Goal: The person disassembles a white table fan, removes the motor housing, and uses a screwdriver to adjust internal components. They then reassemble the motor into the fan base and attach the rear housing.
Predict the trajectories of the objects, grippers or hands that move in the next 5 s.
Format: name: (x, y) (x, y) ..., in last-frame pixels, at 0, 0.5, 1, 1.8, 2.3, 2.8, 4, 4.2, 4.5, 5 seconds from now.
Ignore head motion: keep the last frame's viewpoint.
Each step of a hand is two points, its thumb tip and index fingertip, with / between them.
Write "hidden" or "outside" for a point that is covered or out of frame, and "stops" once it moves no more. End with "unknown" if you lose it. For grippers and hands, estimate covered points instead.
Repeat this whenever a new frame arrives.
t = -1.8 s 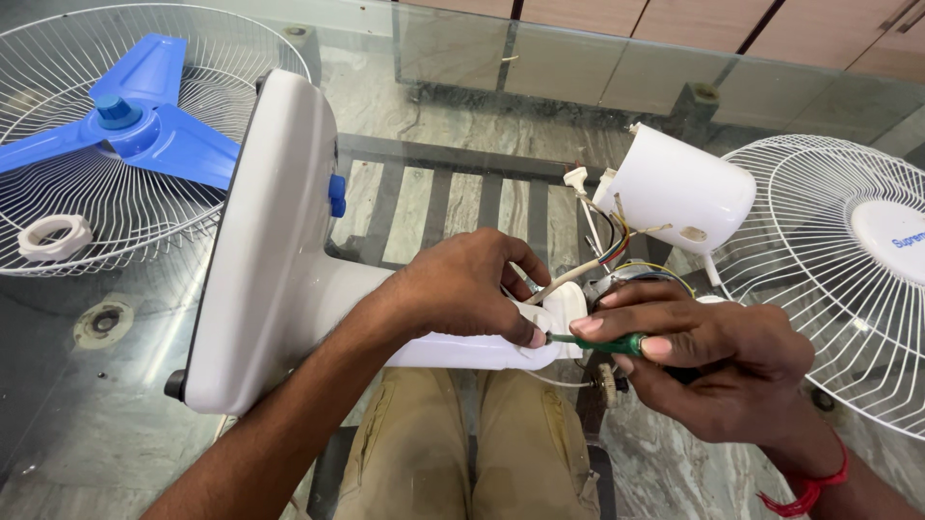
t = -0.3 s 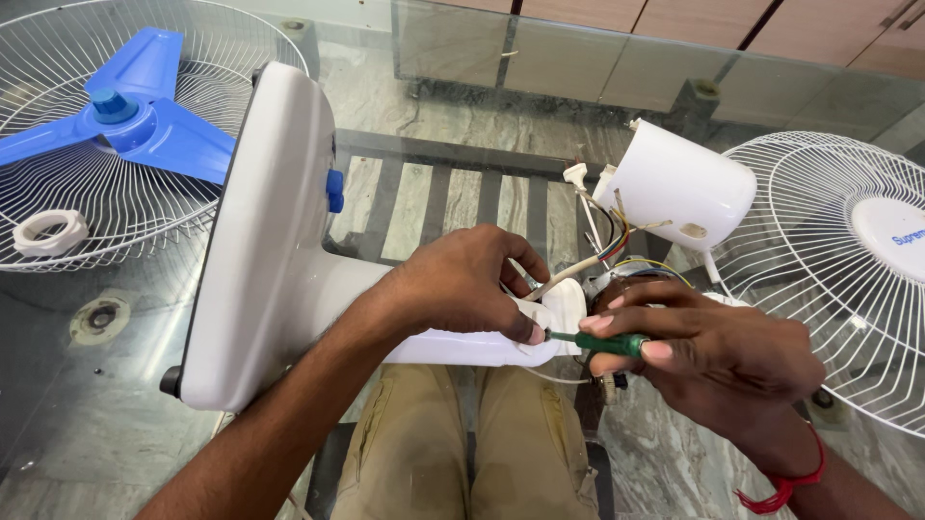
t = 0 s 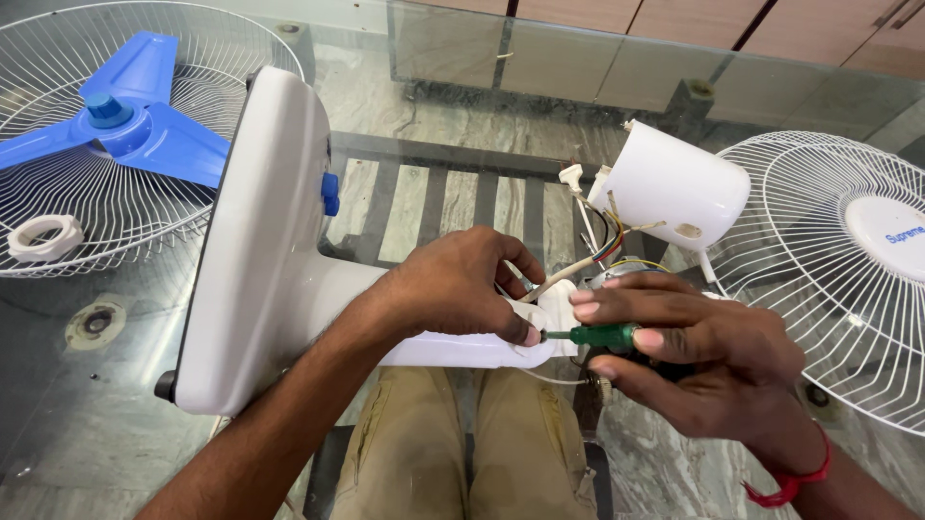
green screwdriver: (601, 335) (601, 342) (601, 335) (602, 342) (611, 340) (600, 324) (611, 340) (600, 342) (598, 332) (576, 344)
left hand: (527, 347)/(530, 284) (525, 345)/(531, 281) (526, 346)/(530, 282) (525, 346)/(531, 281) (525, 345)/(531, 282) (524, 345)/(527, 284) (524, 344)/(530, 281) (523, 344)/(529, 279) (525, 343)/(528, 280) (497, 372)/(526, 282)
right hand: (613, 369)/(637, 327) (617, 360)/(628, 331) (610, 348)/(625, 328) (598, 356)/(619, 329) (620, 358)/(635, 331) (611, 360)/(641, 315) (622, 354)/(634, 335) (621, 372)/(631, 343) (613, 352)/(613, 329) (609, 376)/(602, 345)

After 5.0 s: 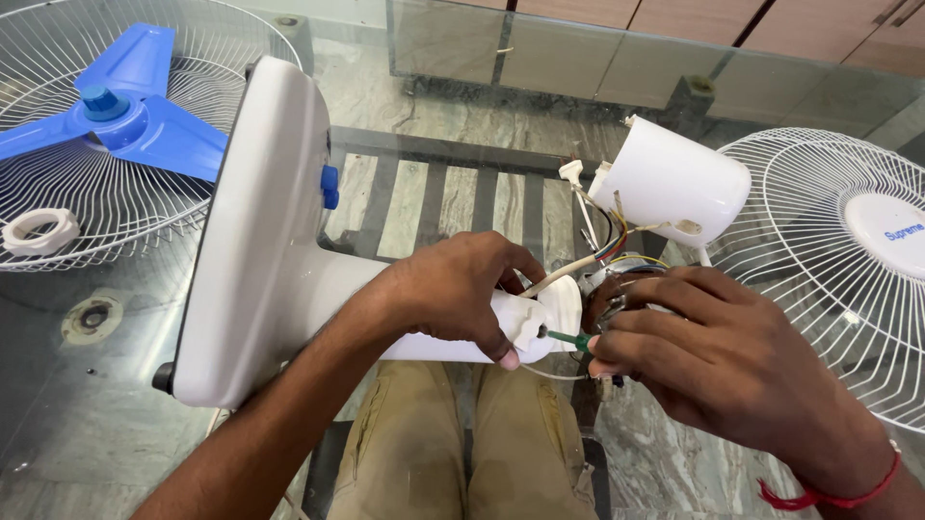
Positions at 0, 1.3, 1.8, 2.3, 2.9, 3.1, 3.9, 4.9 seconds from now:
green screwdriver: (581, 342) (592, 332) (572, 321) (585, 328) (597, 329) (622, 320) (590, 332) (568, 335)
left hand: (501, 370)/(529, 281) (508, 369)/(536, 285) (507, 371)/(532, 284) (507, 370)/(535, 284) (504, 373)/(532, 286) (508, 373)/(533, 287) (508, 372)/(534, 287) (510, 383)/(507, 292)
right hand: (614, 375)/(606, 344) (613, 369)/(661, 330) (625, 345)/(599, 315) (646, 362)/(609, 310) (603, 363)/(624, 319) (622, 359)/(584, 321) (621, 376)/(587, 334) (602, 375)/(584, 343)

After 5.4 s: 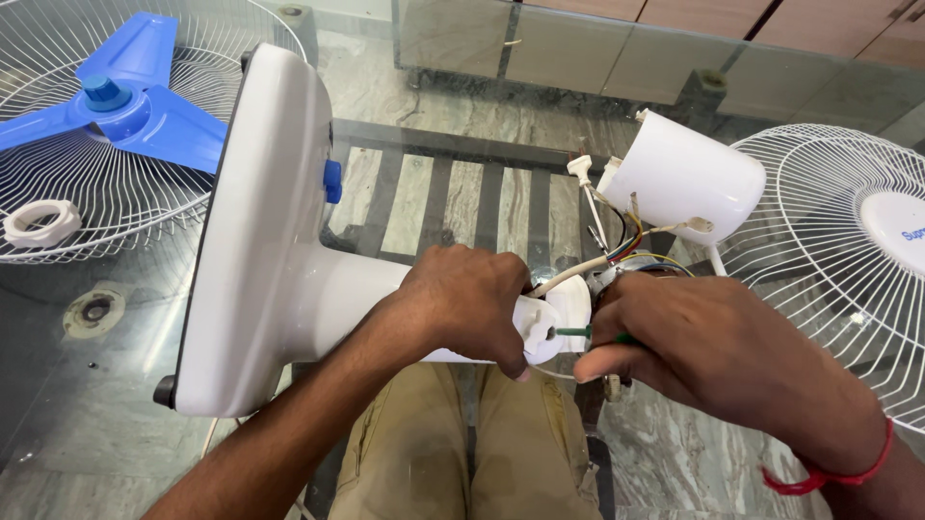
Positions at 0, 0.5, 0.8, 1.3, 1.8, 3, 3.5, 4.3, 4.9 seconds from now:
left hand: (510, 380)/(499, 308) (496, 378)/(492, 319) (495, 379)/(490, 328) (486, 377)/(476, 341) (492, 376)/(480, 333) stops
right hand: (595, 374)/(606, 338) (607, 374)/(626, 329) (594, 385)/(632, 339) (587, 383)/(650, 347) (623, 371)/(631, 321) (610, 370)/(623, 321) (621, 382)/(626, 328) (614, 362)/(660, 341) (629, 389)/(634, 346)

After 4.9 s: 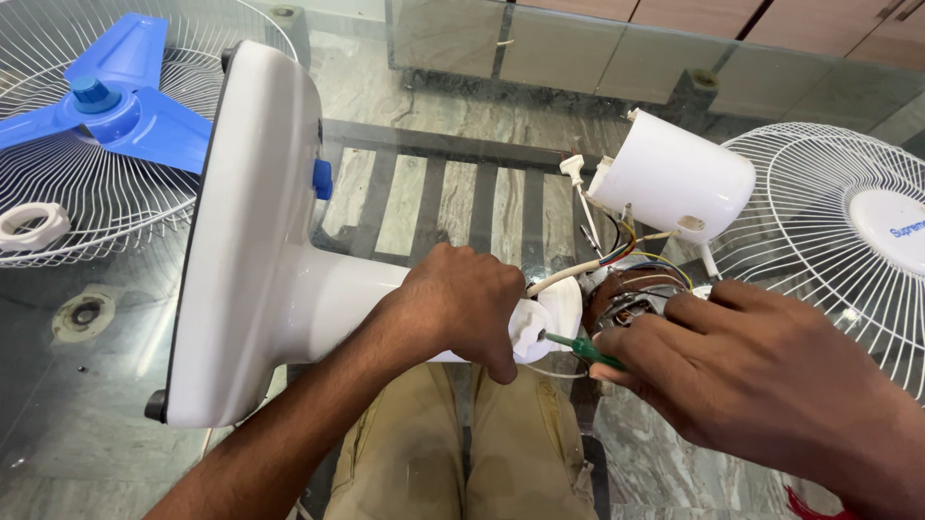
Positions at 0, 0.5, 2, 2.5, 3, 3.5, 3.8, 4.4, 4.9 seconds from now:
green screwdriver: (591, 351) (593, 354) (617, 364) (610, 359) (615, 357) (619, 338) (610, 357) (603, 365) (637, 307)
left hand: (485, 370)/(471, 332) (484, 370)/(471, 330) (495, 382)/(488, 323) (495, 380)/(485, 327) (496, 381)/(485, 329) (498, 383)/(491, 324) (496, 385)/(487, 326) (496, 386)/(488, 325) (498, 378)/(484, 328)
right hand: (623, 389)/(628, 345) (599, 377)/(653, 361) (609, 389)/(643, 336) (606, 385)/(670, 364) (580, 388)/(557, 342) (600, 355)/(599, 344) (587, 376)/(599, 342) (561, 375)/(631, 369) (620, 323)/(605, 288)

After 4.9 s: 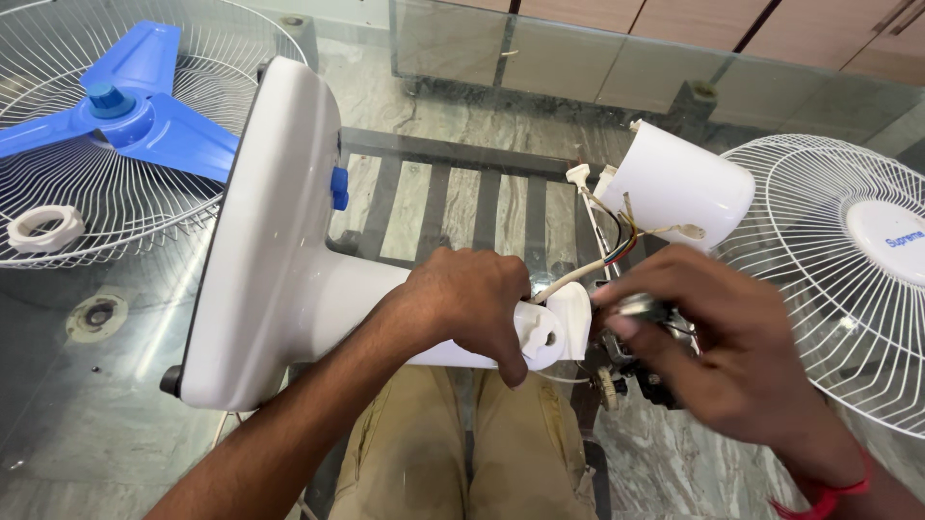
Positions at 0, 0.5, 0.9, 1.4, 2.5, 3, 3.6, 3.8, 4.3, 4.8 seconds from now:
green screwdriver: (639, 309) (568, 368) (560, 356) (570, 353) (558, 359) (556, 363) (611, 349) (744, 270) (558, 361) (668, 293)
right hand: (623, 325)/(608, 291) (537, 370)/(544, 330) (527, 360)/(555, 333) (535, 360)/(560, 328) (524, 352)/(578, 348) (521, 350)/(571, 349) (553, 364)/(590, 333) (669, 299)/(674, 262) (541, 373)/(535, 326) (558, 372)/(539, 355)

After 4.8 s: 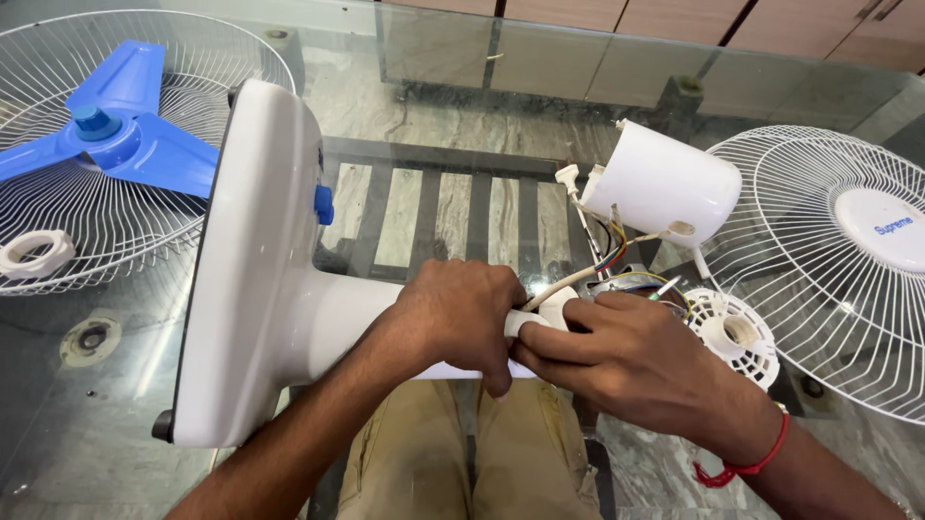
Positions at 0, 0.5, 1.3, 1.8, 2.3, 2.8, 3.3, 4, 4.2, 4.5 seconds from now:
green screwdriver: (659, 293) (574, 369) (603, 350) (690, 239) (641, 254) (633, 253) (633, 253) (633, 253) (633, 253) hidden
white fan base with neck: (296, 287) (295, 288) (296, 288) (295, 285) (297, 286) (299, 285) (301, 286) (301, 279) (290, 283) (252, 256)
fan motor with wires: (633, 289) (633, 289) (633, 289) (633, 289) (633, 289) (633, 289) (644, 337) (639, 335) (637, 332) (671, 273)
left hand: (488, 391)/(493, 334) (491, 392)/(497, 329) (490, 391)/(494, 329) (485, 392)/(493, 327) (488, 393)/(494, 330) (486, 392)/(492, 328) (484, 391)/(492, 332) (474, 391)/(446, 335) (476, 388)/(448, 330) (478, 360)/(464, 293)
right hand: (554, 375)/(534, 359) (531, 379)/(539, 333) (556, 371)/(601, 347) (677, 258)/(679, 226) (639, 271)/(629, 239) (660, 234)/(682, 262) (606, 294)/(622, 298) (599, 316)/(619, 306) (598, 317)/(619, 272) (628, 277)/(673, 202)

